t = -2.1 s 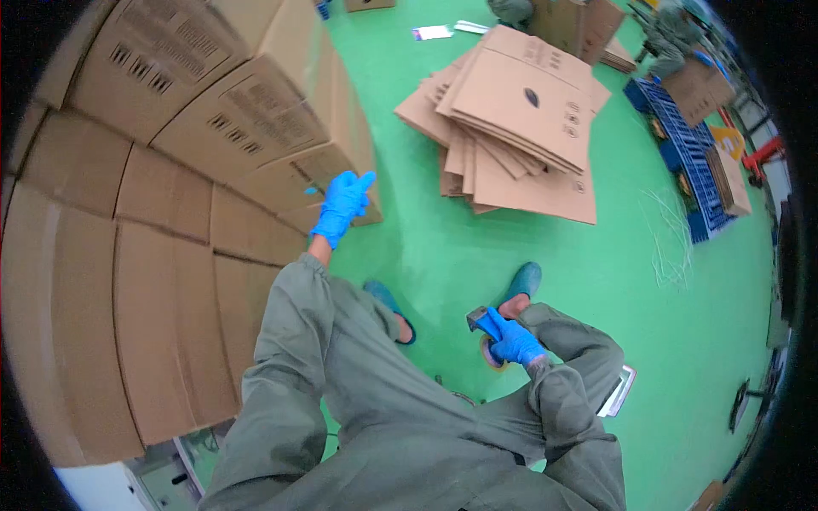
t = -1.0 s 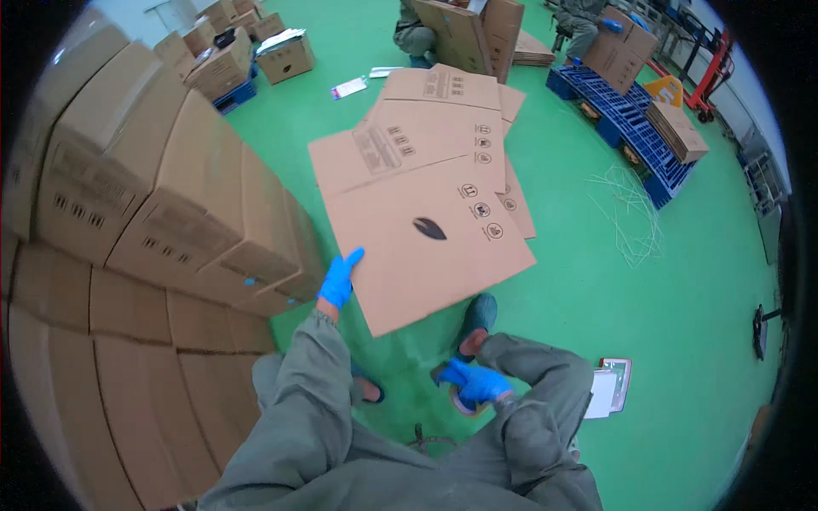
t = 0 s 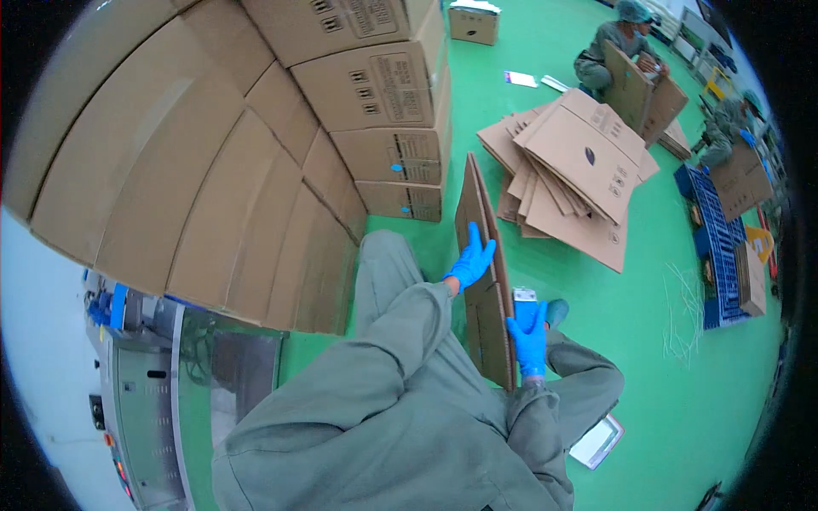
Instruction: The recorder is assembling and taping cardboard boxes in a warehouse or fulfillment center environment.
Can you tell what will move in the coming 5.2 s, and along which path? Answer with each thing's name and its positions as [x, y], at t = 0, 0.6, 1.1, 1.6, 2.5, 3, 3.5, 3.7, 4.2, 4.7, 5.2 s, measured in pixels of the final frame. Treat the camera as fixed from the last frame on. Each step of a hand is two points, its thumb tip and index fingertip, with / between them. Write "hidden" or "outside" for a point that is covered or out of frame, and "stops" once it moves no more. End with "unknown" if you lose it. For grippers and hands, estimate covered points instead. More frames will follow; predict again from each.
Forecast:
blue tape dispenser with tape roll: [525, 310] [590, 266] [517, 264] [500, 265] [523, 284] [525, 290] [505, 295] [503, 296] [470, 256] [464, 250] [506, 315]
cardboard box with leaf logo: [486, 275] [505, 277] [496, 275] [480, 287] [472, 286] [476, 283] [480, 282] [478, 281] [473, 272] [480, 285] [481, 286]
left hand: [494, 244]/[470, 222] [467, 341]/[468, 320] [464, 341]/[447, 309] [462, 306]/[455, 238] [462, 286]/[465, 256] [500, 268]/[503, 240] [512, 248]/[499, 254] [531, 262]/[503, 268] [458, 194]/[445, 205] [456, 226]/[443, 236] [470, 221]/[450, 236]
right hand: [507, 321]/[545, 302] [573, 280]/[606, 266] [509, 278]/[534, 259] [493, 277]/[514, 263] [524, 292]/[539, 278] [524, 298]/[546, 280] [505, 317]/[519, 282] [505, 315]/[516, 277] [481, 279]/[481, 243] [470, 262]/[468, 242] [502, 322]/[501, 308]

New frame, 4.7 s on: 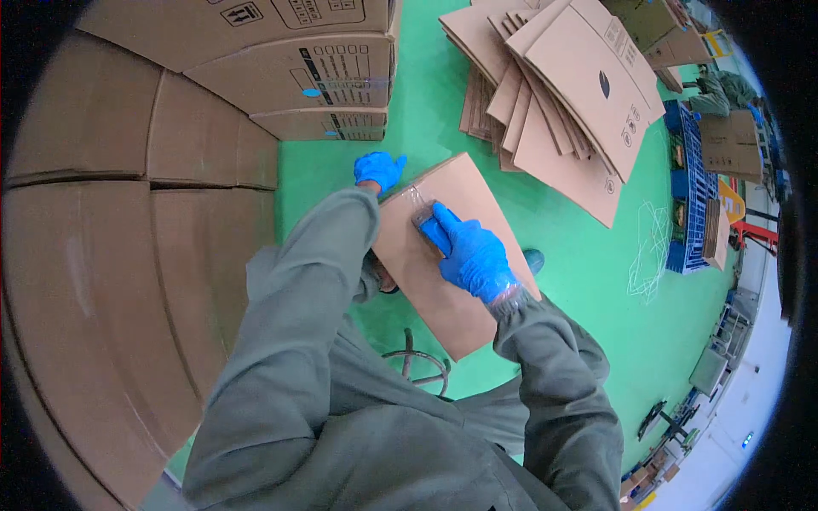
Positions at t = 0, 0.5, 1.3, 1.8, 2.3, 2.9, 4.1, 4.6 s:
blue tape dispenser with tape roll: [435, 230] [486, 302] [478, 314] [472, 326] [481, 339] [490, 334] [499, 307] [498, 305]
cardboard box with leaf logo: [450, 253] [452, 257] [445, 248] [568, 472] [401, 360] [325, 200] hidden [322, 126]
left hand: [408, 153]/[388, 161] [435, 163]/[403, 177] [441, 206]/[411, 187] [506, 447]/outside [411, 386]/[359, 378] [383, 269]/[333, 235] unknown
right hand: [445, 251]/[440, 218] [482, 311]/[480, 290] [479, 322]/[476, 308] [470, 336]/[475, 310] [479, 345]/[481, 318] [489, 333]/[497, 305] [501, 308]/[512, 280] [499, 309]/[504, 282]

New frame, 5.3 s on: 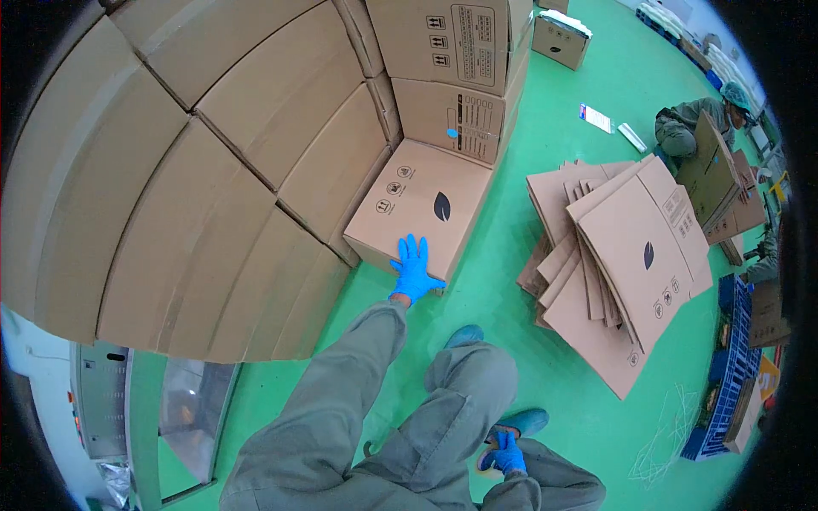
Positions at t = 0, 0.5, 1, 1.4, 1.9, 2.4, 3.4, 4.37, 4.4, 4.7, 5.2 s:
blue tape dispenser with tape roll: [493, 454] [492, 456] [491, 460] [495, 472] [495, 477] [492, 477] [564, 438] [586, 378] [585, 378] [572, 398] [568, 419]
cardboard box with leaf logo: [417, 215] [424, 202] [432, 181] [438, 166] [444, 156] [449, 146] stops
right hand: [490, 452]/[504, 430] [490, 452]/[504, 428] [488, 458]/[507, 435] [485, 464]/[505, 444] [482, 462]/[497, 447] [479, 467]/[493, 450] [563, 448]/[597, 424] [585, 389]/[614, 370] [583, 392]/[613, 372] [566, 409]/[599, 392] [562, 428]/[598, 415]

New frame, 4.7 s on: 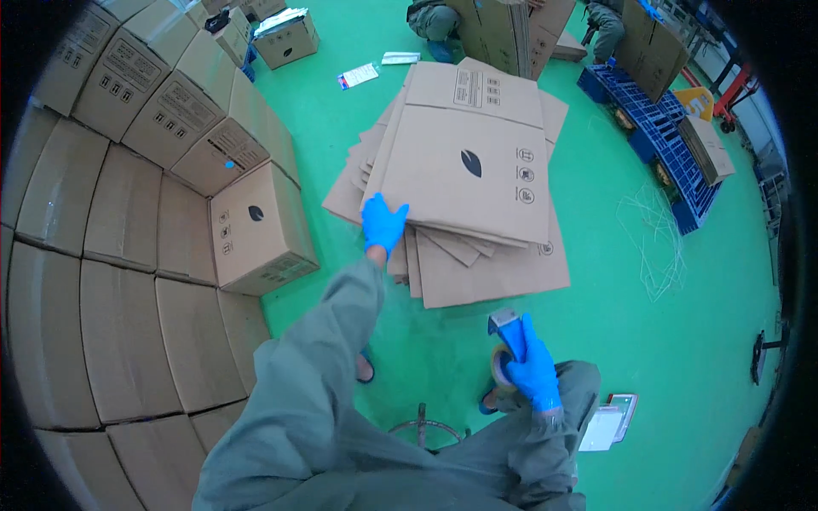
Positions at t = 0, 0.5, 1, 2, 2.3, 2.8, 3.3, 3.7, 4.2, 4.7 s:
blue tape dispenser with tape roll: [506, 346] [521, 361] [528, 391] [439, 393] [439, 308] [412, 378] [391, 357] [454, 306] [430, 354] [410, 387]
cardboard box with leaf logo: [468, 153] [482, 157] [301, 307] [377, 383] [406, 370] [387, 377] [389, 384] [384, 378] [375, 388] [386, 368]
left hand: [408, 207]/[389, 208] [419, 212]/[418, 211] [327, 431]/[294, 390] [360, 377]/[318, 353] [404, 452]/[364, 424] [414, 453]/[372, 441] [369, 418]/[324, 359] [403, 402]/[353, 355] [358, 408]/[338, 374] [391, 349]/[373, 322]
right hand: [509, 359]/[529, 318] [521, 373]/[547, 333] [531, 402]/[563, 368] [434, 414]/[462, 373] [451, 335]/[469, 295] [415, 394]/[426, 367] [392, 374]/[407, 345] [443, 334]/[463, 308] [441, 364]/[449, 329] [422, 403]/[421, 369]

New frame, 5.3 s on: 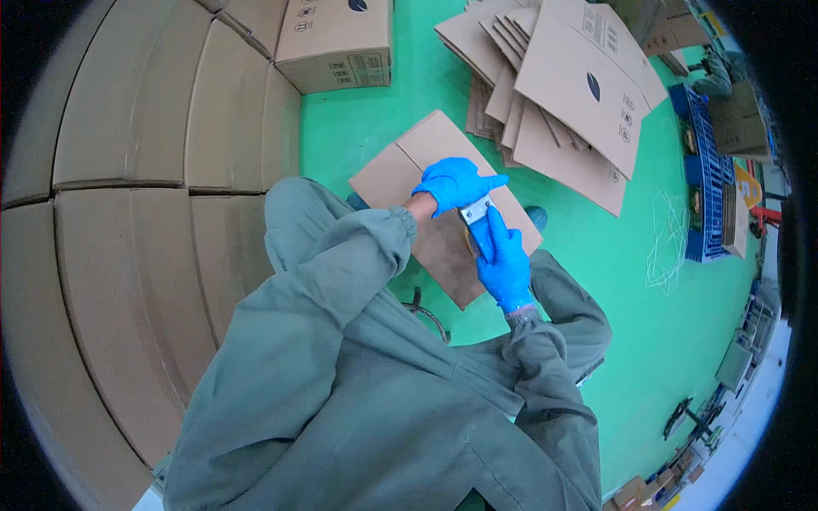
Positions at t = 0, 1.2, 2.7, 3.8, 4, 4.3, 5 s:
blue tape dispenser with tape roll: [478, 227] [428, 187] [462, 292] [462, 283] [459, 281] [457, 280] [541, 228]
cardboard box with leaf logo: [445, 208] [444, 209] [439, 185] outside outside stops
cardboard box with leaf logo: [588, 83] [588, 83] [588, 83] [588, 83] [588, 83] [598, 78] [515, 105]
left hand: [501, 188]/[468, 195] [424, 133]/[399, 152] [429, 156]/[394, 103] outside outside [522, 73]/[511, 77] [456, 199]/[437, 165]
right hand: [485, 253]/[493, 208] [430, 199]/[432, 190] [461, 296]/[465, 280] [460, 287]/[473, 257] [457, 293]/[471, 262] [455, 292]/[470, 262] [540, 231]/[572, 224]

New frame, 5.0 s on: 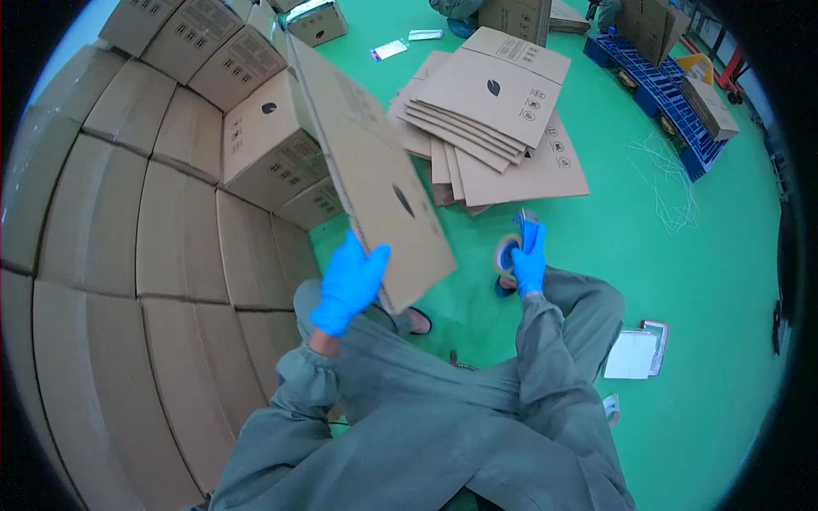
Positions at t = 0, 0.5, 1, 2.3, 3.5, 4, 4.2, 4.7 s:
blue tape dispenser with tape roll: [516, 245] [440, 278] [456, 265] [467, 262] [477, 232] [466, 248] [469, 254] [451, 267]
cardboard box with leaf logo: [373, 172] [402, 259] [397, 265] [433, 251] [417, 275] [421, 266] stops
left hand: [390, 248]/[378, 234] [383, 216]/[374, 215] [385, 231]/[353, 222] [450, 328]/[408, 311] [445, 294]/[407, 250] [430, 243]/[414, 214] [434, 242]/[419, 214] [447, 223]/[436, 245]
right hand: [516, 248]/[541, 226] [433, 291]/[459, 256] [443, 292]/[479, 247] [468, 278]/[474, 250] [483, 239]/[497, 210] [475, 249]/[475, 230] [476, 272]/[478, 237] [466, 286]/[454, 247]

